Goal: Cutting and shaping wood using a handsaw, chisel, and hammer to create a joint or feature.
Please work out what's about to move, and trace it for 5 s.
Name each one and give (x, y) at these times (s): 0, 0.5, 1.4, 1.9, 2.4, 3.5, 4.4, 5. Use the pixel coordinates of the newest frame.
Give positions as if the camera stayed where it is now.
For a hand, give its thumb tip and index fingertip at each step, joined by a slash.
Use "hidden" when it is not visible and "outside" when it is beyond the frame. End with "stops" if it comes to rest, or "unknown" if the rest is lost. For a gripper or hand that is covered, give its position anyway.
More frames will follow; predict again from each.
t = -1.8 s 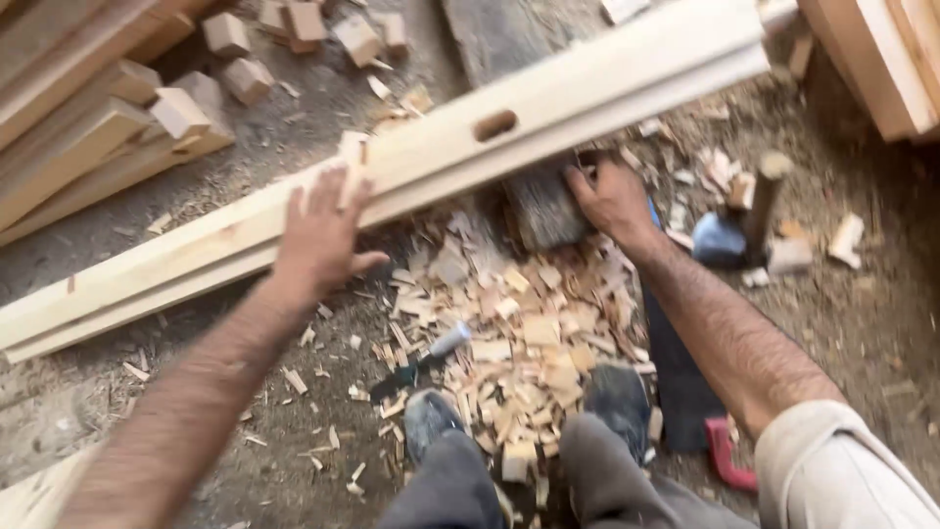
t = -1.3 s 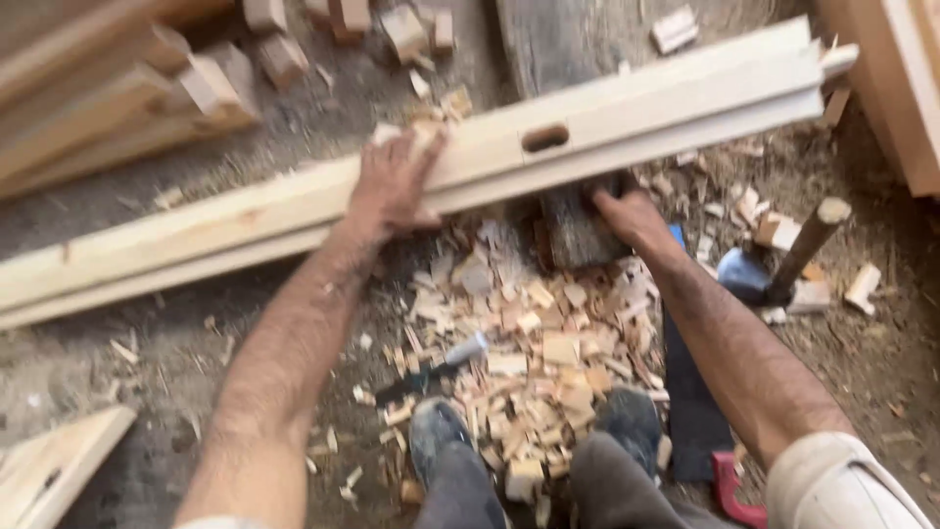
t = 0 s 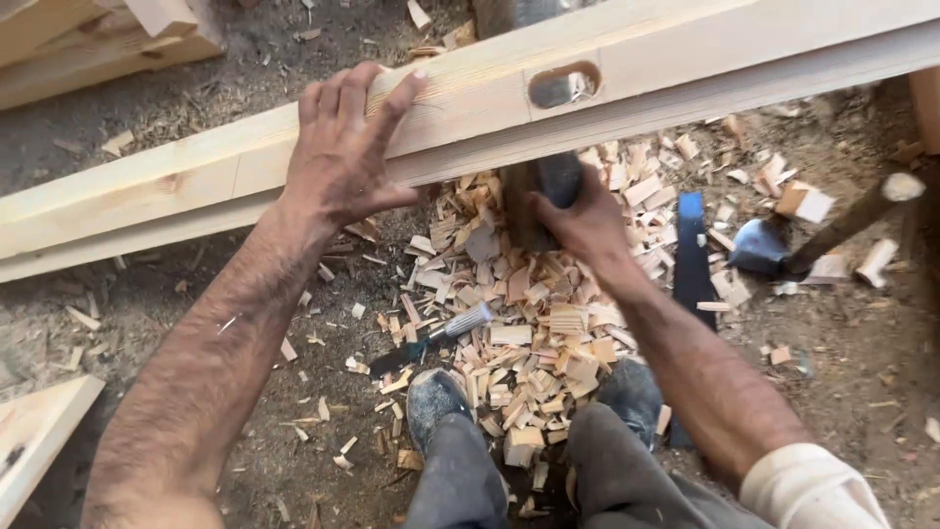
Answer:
long pale wooden beam with a mortise hole: (441, 121) (440, 120) (438, 144) (444, 150) (442, 151) (420, 133) (381, 170) (370, 159)
dark weathered wooden support block: (536, 165) (636, 159) (619, 190) (539, 64) (495, 34) stops
handsaw with a red handle: (693, 287) (693, 287) (693, 287) (693, 287) (710, 327) hidden (490, 213) (385, 190)
left hand: (417, 209)/(418, 81) (425, 200)/(428, 81) (428, 216)/(433, 101) (425, 224)/(434, 109) (432, 225)/(432, 108) (438, 169)/(392, 71) (473, 148)/(420, 73) (498, 76)/(460, 64)
right hand: (535, 199)/(567, 167) (621, 175)/(672, 118) (599, 167)/(636, 161) (521, 208)/(567, 162) (716, 407)/(743, 405) unknown

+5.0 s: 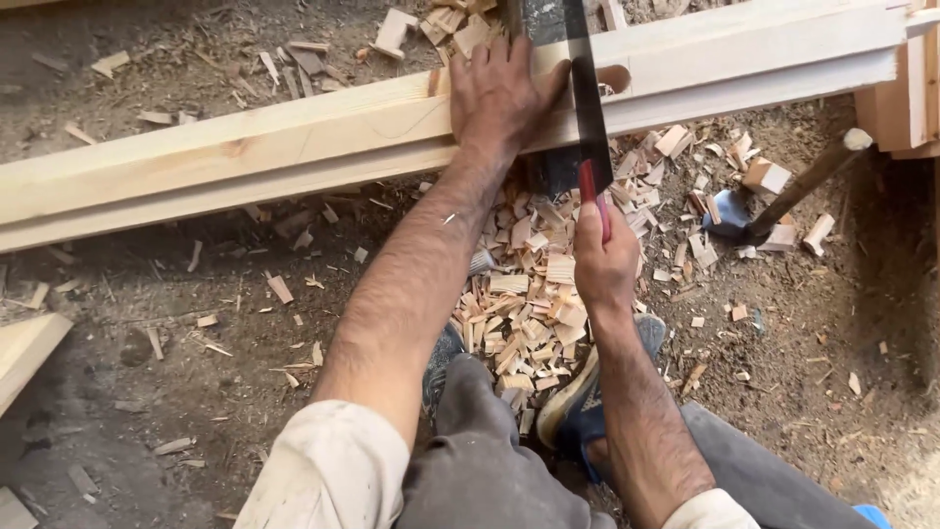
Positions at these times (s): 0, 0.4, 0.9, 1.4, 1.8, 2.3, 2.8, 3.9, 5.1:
long pale wooden beam with a mortise hole: (419, 129) (410, 126) (410, 120) (410, 116) (406, 108) (414, 107) (409, 108) (389, 108) (396, 96)
handsaw with a red handle: (590, 118) (588, 179) (574, 80) (576, 42) (575, 99) (582, 66) (582, 71) (594, 171) (591, 211)
left hand: (564, 67)/(519, 53) (558, 64)/(517, 40) (559, 54)/(512, 27) (567, 61)/(513, 33) (557, 48)/(510, 16) (561, 44)/(511, 21) (560, 35)/(514, 15) (545, 20)/(508, 14) (534, 14)/(499, 13)
right hand: (594, 208)/(581, 229) (603, 302)/(594, 319) (587, 190)/(578, 224) (582, 136)/(577, 174) (589, 212)/(577, 235) (588, 170)/(577, 198) (588, 193)/(581, 218) (611, 310)/(602, 317) (607, 341)/(598, 359)

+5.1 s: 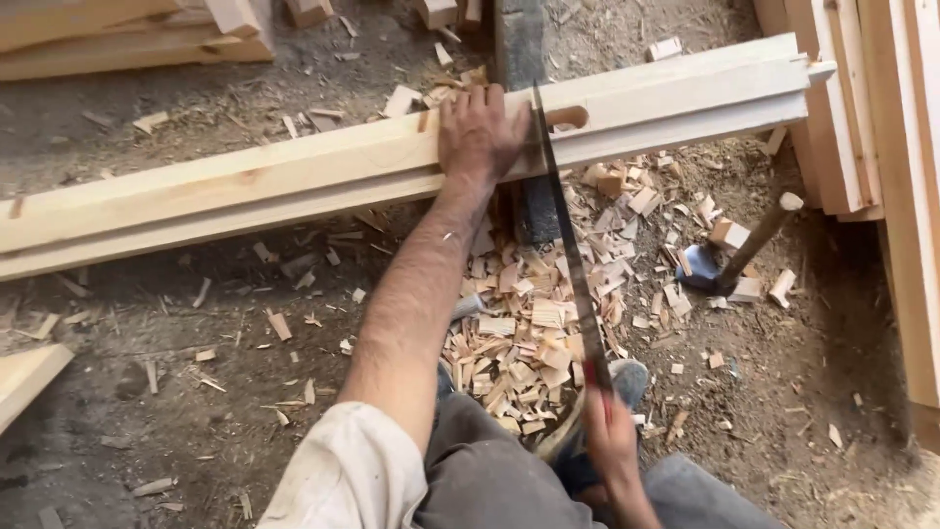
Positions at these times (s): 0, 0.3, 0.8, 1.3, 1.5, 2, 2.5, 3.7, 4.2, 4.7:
long pale wooden beam with a mortise hole: (404, 162) (396, 154) (402, 147) (392, 160) (399, 143) (403, 152) (401, 151) (385, 142) (382, 129) (378, 132)
handsaw with a red handle: (573, 264) (541, 139) (649, 309) (603, 189) (595, 166) (580, 119) (592, 172) (575, 175) (591, 252) (581, 249)
left hand: (522, 102)/(493, 100) (511, 107)/(493, 91) (548, 142)/(513, 65) (511, 180)/(499, 88) (553, 95)/(519, 54) (559, 95)/(516, 80) (559, 95)/(521, 74) (546, 77)/(506, 55) (541, 72)/(507, 65) (538, 66)/(503, 61)
right hand: (592, 386)/(585, 405) (562, 262)/(560, 284) (656, 459)/(643, 474) (615, 309)/(605, 331) (603, 276)/(592, 298) (590, 202)/(582, 232) (608, 274)/(595, 314) (600, 301)/(584, 319) (611, 399)/(601, 421) (603, 354)/(591, 351)

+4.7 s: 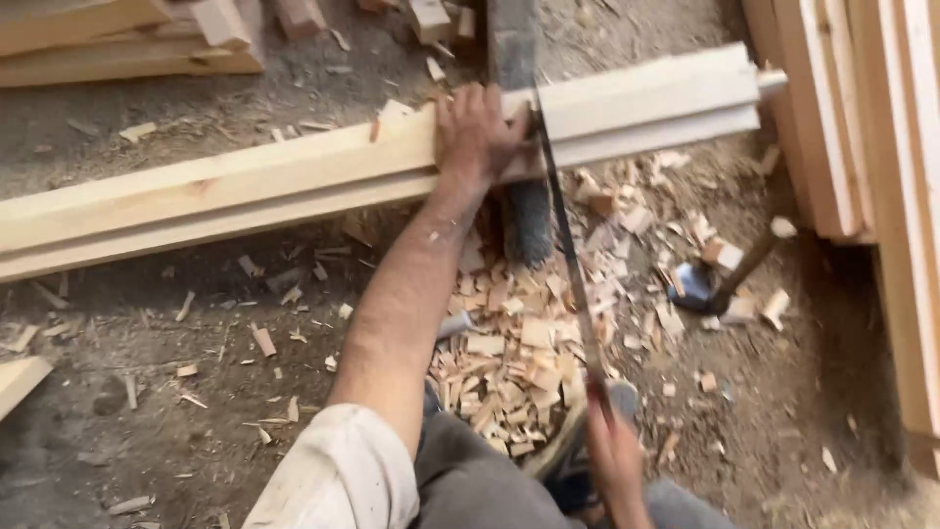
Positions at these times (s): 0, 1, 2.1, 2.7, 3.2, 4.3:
long pale wooden beam with a mortise hole: (374, 162) (377, 165) (376, 154) (388, 150) (405, 149) (409, 186)
handsaw with a red handle: (573, 272) (545, 105) (558, 148) (670, 438) (609, 239) (609, 239)
adze hammer with a wooden handle: (734, 276) (734, 276) (734, 276) (734, 276) (734, 276) (695, 173)
left hand: (527, 99)/(494, 94) (531, 101)/(493, 85) (525, 92)/(496, 91) (524, 87)/(495, 87) (523, 83)/(492, 77) (500, 150)/(448, 137)
right hand: (596, 376)/(585, 373) (561, 203)/(561, 238) (592, 276)/(587, 315) (666, 499)/(669, 498) (692, 307)/(652, 303) (627, 256)/(608, 257)

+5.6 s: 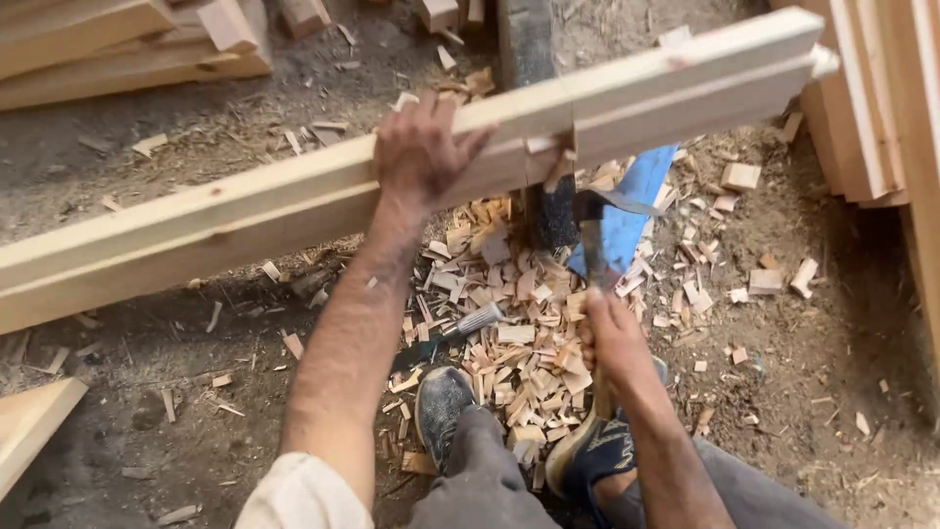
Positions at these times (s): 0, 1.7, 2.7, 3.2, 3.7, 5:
long pale wooden beam with a mortise hole: (397, 179) (429, 153) (417, 146) (411, 142) hidden (435, 200)
adze hammer with a wooden handle: (595, 264) (687, 291) (728, 313) stops
chisel with a silver handle: (445, 338) (445, 338) (445, 338) (445, 338) (435, 296) (463, 179)
left hand: (493, 128)/(448, 113) (502, 62)/(490, 55) unknown
right hand: (595, 297)/(582, 319) (678, 301)/(659, 314) (475, 325)/(483, 296) (496, 325)/(480, 303) (445, 291)/(451, 273) (382, 233)/(390, 195)

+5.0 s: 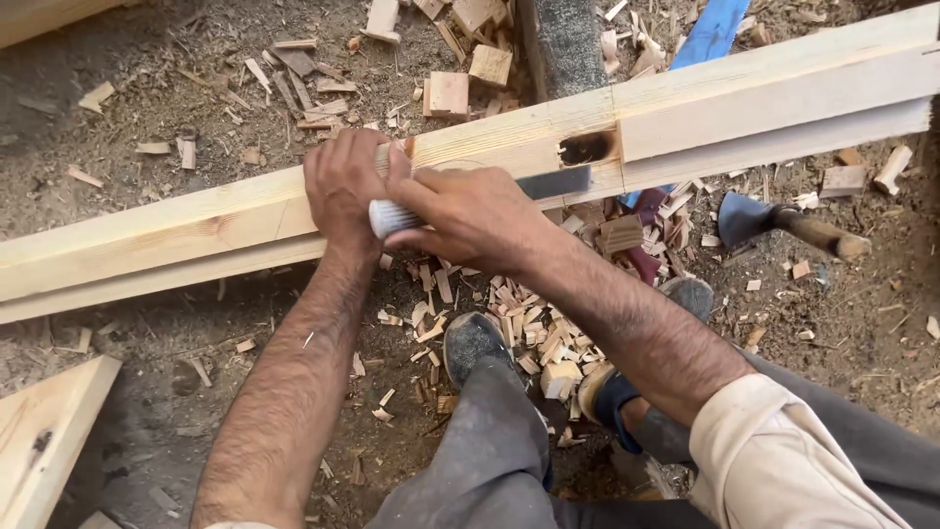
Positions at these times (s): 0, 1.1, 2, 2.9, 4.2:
chisel with a silver handle: (485, 198) (454, 158) (486, 136) (465, 167) (466, 240)
right hand: (395, 246)/(397, 194) (377, 158)/(394, 145) (397, 161)/(403, 150) (415, 150)/(412, 149) (415, 240)/(409, 235)

